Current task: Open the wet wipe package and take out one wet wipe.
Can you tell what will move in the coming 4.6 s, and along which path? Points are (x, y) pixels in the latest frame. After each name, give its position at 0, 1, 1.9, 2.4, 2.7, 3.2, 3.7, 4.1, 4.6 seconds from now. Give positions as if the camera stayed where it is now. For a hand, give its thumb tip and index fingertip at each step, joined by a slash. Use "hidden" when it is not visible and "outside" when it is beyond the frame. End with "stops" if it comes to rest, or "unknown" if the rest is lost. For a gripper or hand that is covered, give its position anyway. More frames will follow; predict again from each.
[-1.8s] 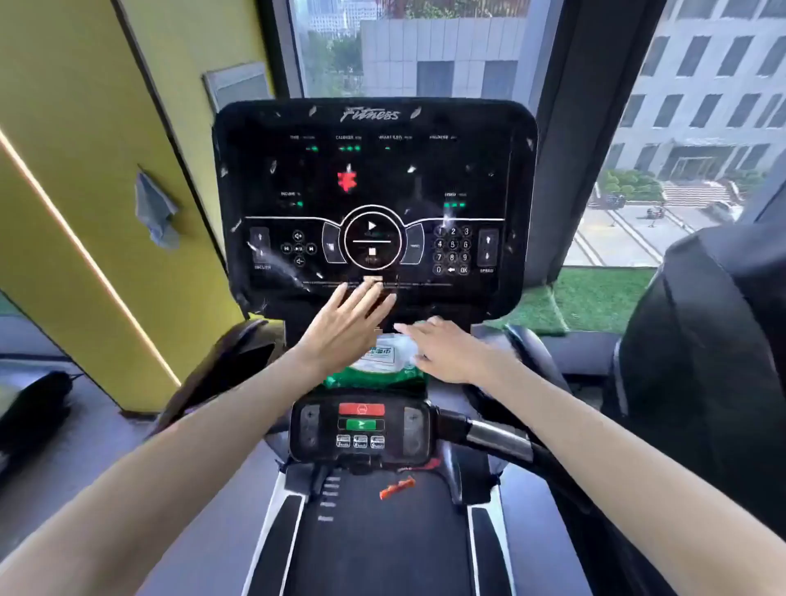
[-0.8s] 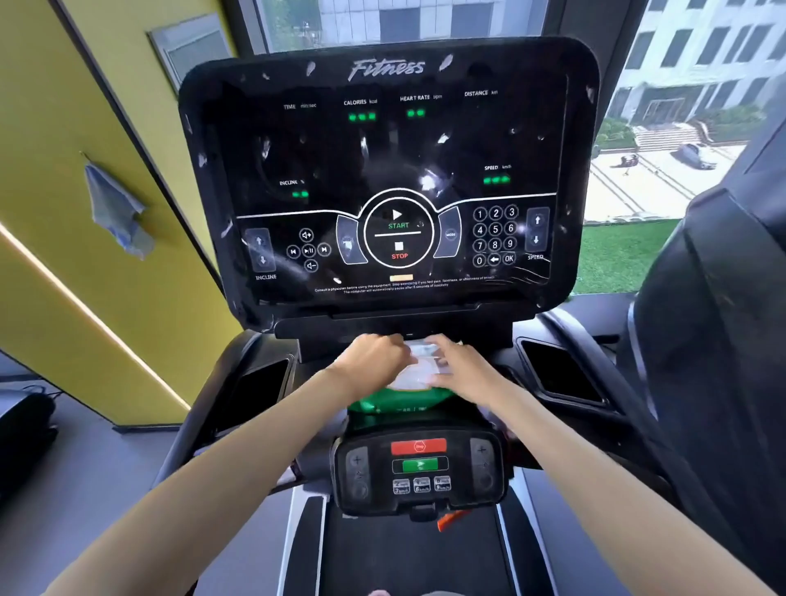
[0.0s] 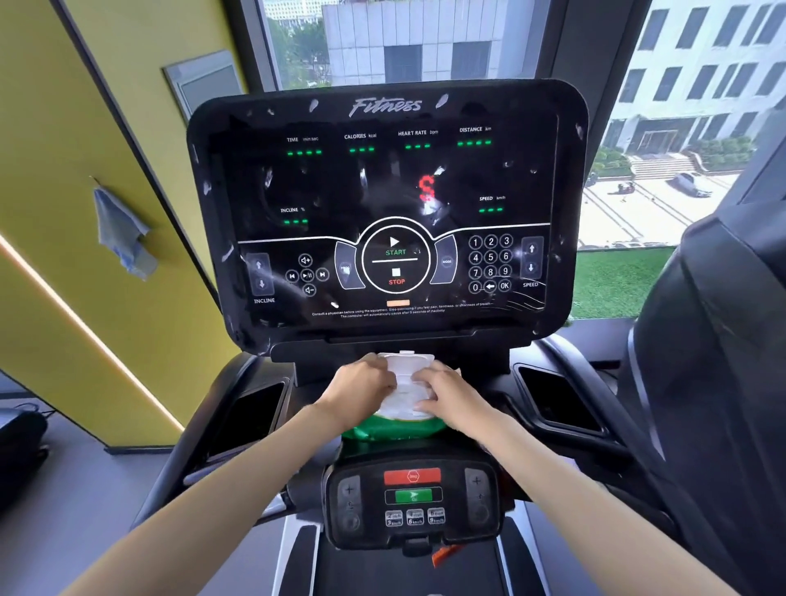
left hand: (383, 385)/(387, 390) (402, 392)/(403, 388) (392, 387)/(398, 384) (383, 385)/(393, 398) (387, 391)/(394, 396) (394, 386)/(409, 380) (387, 396)/(395, 398) (385, 393)/(393, 397) (395, 402)/(395, 389)
right hand: (414, 404)/(411, 377) (416, 405)/(411, 383) (422, 401)/(413, 382) (414, 387)/(410, 382) (426, 401)/(414, 397) (418, 394)/(419, 394) (406, 404)/(413, 405) (404, 399)/(408, 389) (412, 390)/(416, 388)

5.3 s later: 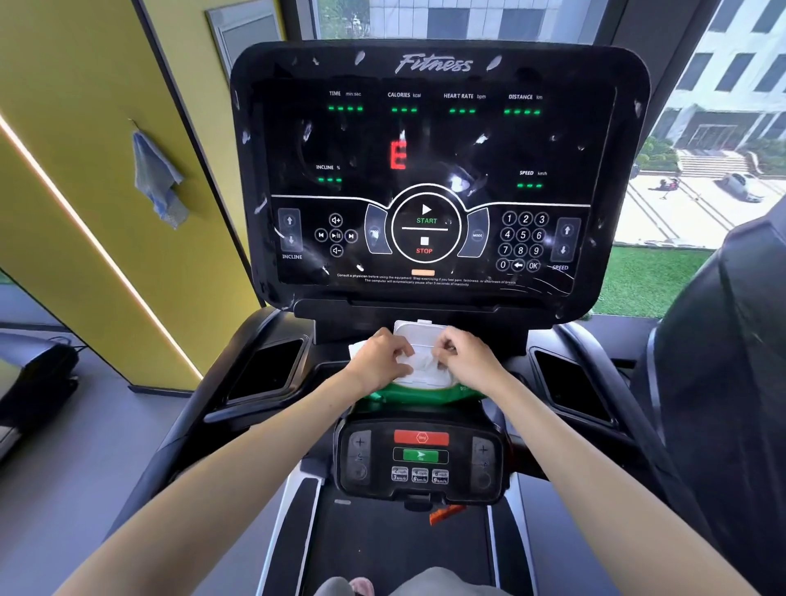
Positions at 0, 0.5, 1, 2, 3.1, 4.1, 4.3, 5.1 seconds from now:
white wet wipe: (425, 361) (419, 346) (421, 354) (408, 341) (369, 283) (347, 405) (349, 405) (345, 379)
left hand: (409, 369)/(410, 354) (429, 361)/(414, 351) (423, 337)/(421, 343) (381, 314)/(388, 313) (330, 229)/(329, 236) (378, 377)/(427, 361) (378, 381)/(430, 358) (374, 342)/(394, 337)
right hand: (436, 351)/(438, 355) (421, 337)/(423, 339) (425, 353)/(438, 354) (438, 366)/(439, 363) (418, 369)/(432, 386) (448, 340)/(444, 332) (445, 323)/(444, 332) (412, 381)/(427, 366)

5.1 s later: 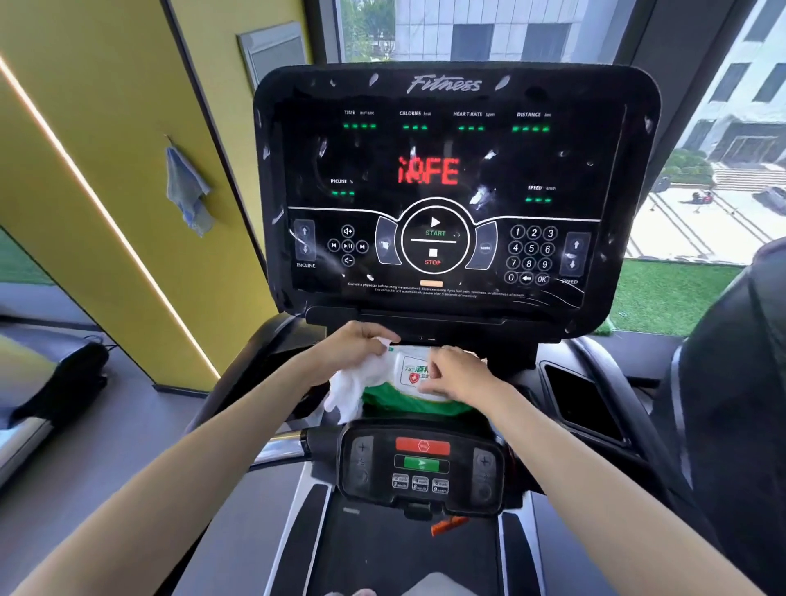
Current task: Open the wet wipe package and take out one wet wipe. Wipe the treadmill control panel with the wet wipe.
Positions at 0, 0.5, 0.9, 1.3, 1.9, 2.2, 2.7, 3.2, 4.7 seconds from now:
white wet wipe: (351, 385) (377, 342) (409, 313) (432, 299) (437, 288) (438, 277) (447, 293) (478, 288) (237, 246)
left hand: (381, 349)/(400, 345) (385, 314)/(410, 278) (340, 224)/(386, 242) (396, 273)/(396, 269) (403, 265)/(403, 235) (406, 253)/(398, 262) (420, 261)/(409, 271) (488, 288)/(476, 273) (234, 248)/(232, 248)
right hand: (418, 389)/(434, 375) (383, 327)/(376, 316) (423, 255)/(404, 258) (453, 265)/(437, 265) (477, 273)/(473, 250) (480, 248)/(475, 256) (490, 261)/(479, 278) (483, 263)/(459, 282) (325, 301)/(312, 297)

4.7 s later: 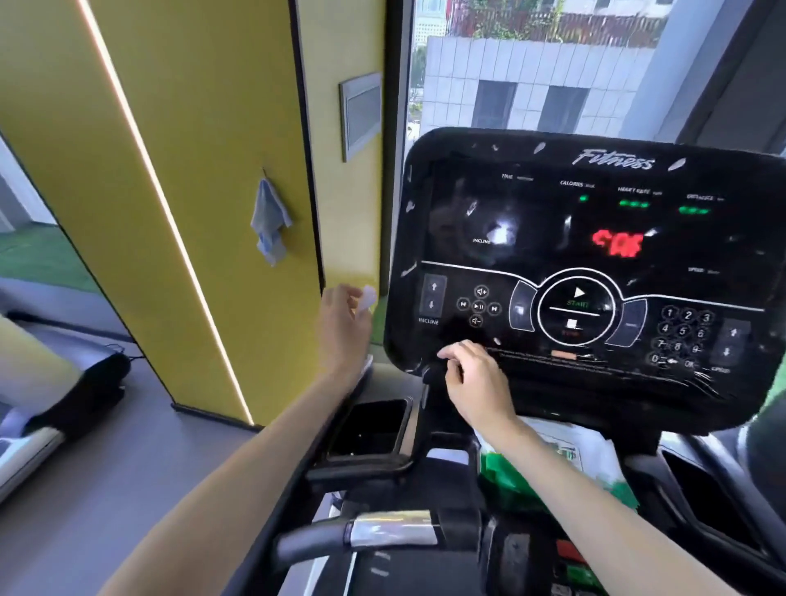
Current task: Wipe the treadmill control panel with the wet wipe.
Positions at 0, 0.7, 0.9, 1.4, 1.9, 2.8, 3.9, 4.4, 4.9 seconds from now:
white wet wipe: (366, 299) (403, 349) (410, 362) (405, 349) (408, 326) (409, 280) (415, 226) (428, 221) (419, 170)
left hand: (363, 301)/(361, 301) (396, 365)/(405, 359) (384, 381)/(406, 360) (389, 355)/(397, 343) (374, 337)/(402, 323) (385, 300)/(403, 284) (397, 238)/(408, 236) (409, 228)/(420, 225) (406, 184)/(416, 173)
right hand: (453, 366)/(439, 360) (462, 385)/(446, 364) (462, 382)/(446, 365) (459, 382)/(447, 367) (456, 383)/(448, 370) (465, 303)/(470, 261) (492, 299)/(481, 255) (518, 274)/(498, 222) (502, 270)/(492, 229)

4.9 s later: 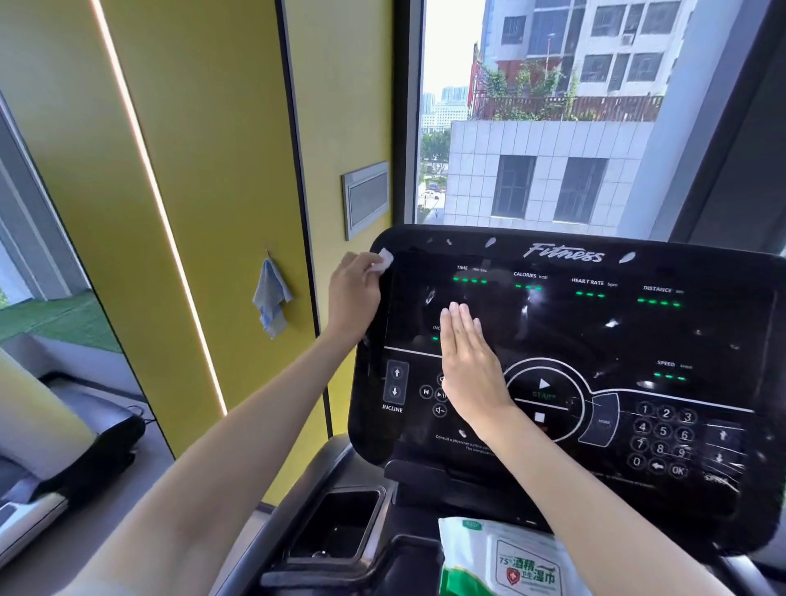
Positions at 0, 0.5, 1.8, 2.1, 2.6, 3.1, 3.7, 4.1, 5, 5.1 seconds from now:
white wet wipe: (381, 261) (375, 253) (390, 251) (388, 286) (372, 364) (367, 447) (327, 419) (371, 389) (440, 234) (401, 225)
left hand: (368, 274)/(379, 263) (367, 268)/(372, 261) (366, 251)/(383, 251) (363, 283)/(381, 284) (345, 362)/(368, 364) (344, 455)/(361, 445) (326, 425)/(331, 413) (370, 389)/(370, 374) (433, 244)/(439, 233) (403, 231)/(406, 229)
right hand: (462, 357)/(453, 316) (465, 369)/(453, 321) (470, 368)/(452, 319) (470, 365)/(451, 317) (432, 393)/(410, 349) (426, 470)/(395, 429) (360, 429)/(361, 408) (383, 392)/(376, 380) (527, 311)/(528, 258) (532, 318)/(530, 259)

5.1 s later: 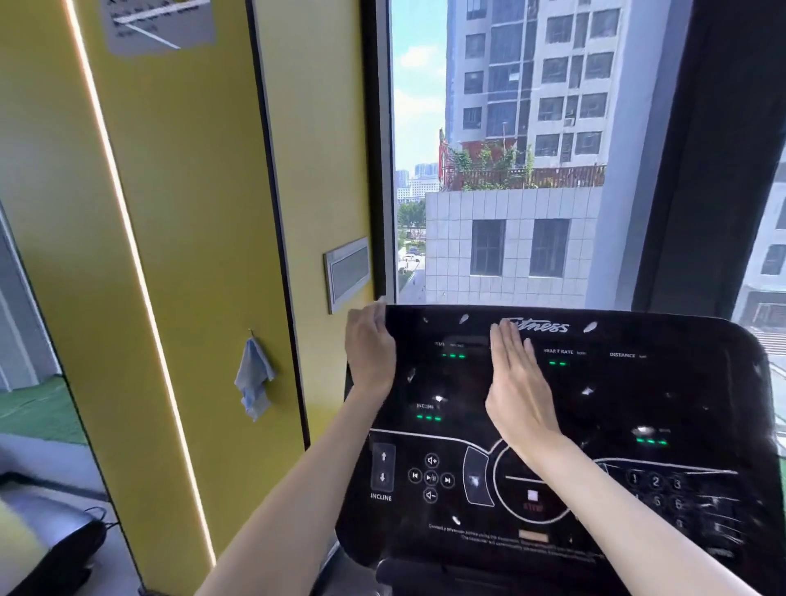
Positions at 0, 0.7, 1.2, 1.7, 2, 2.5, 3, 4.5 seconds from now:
white wet wipe: (379, 305) (433, 306) (415, 298) (468, 309) (445, 309) (540, 317) (555, 314) (661, 322)
left hand: (381, 311)/(384, 308) (429, 314)/(437, 302) (415, 306)/(420, 294) (467, 316)/(470, 304) (448, 310)/(465, 323) (540, 327)/(542, 312) (552, 325)/(560, 302) (652, 343)/(667, 313)
right hand: (511, 388)/(502, 331) (518, 386)/(500, 330) (572, 392)/(556, 320) (600, 385)/(595, 318) (622, 384)/(622, 321) (642, 395)/(621, 334) (645, 392)/(622, 332) (713, 391)/(687, 319)

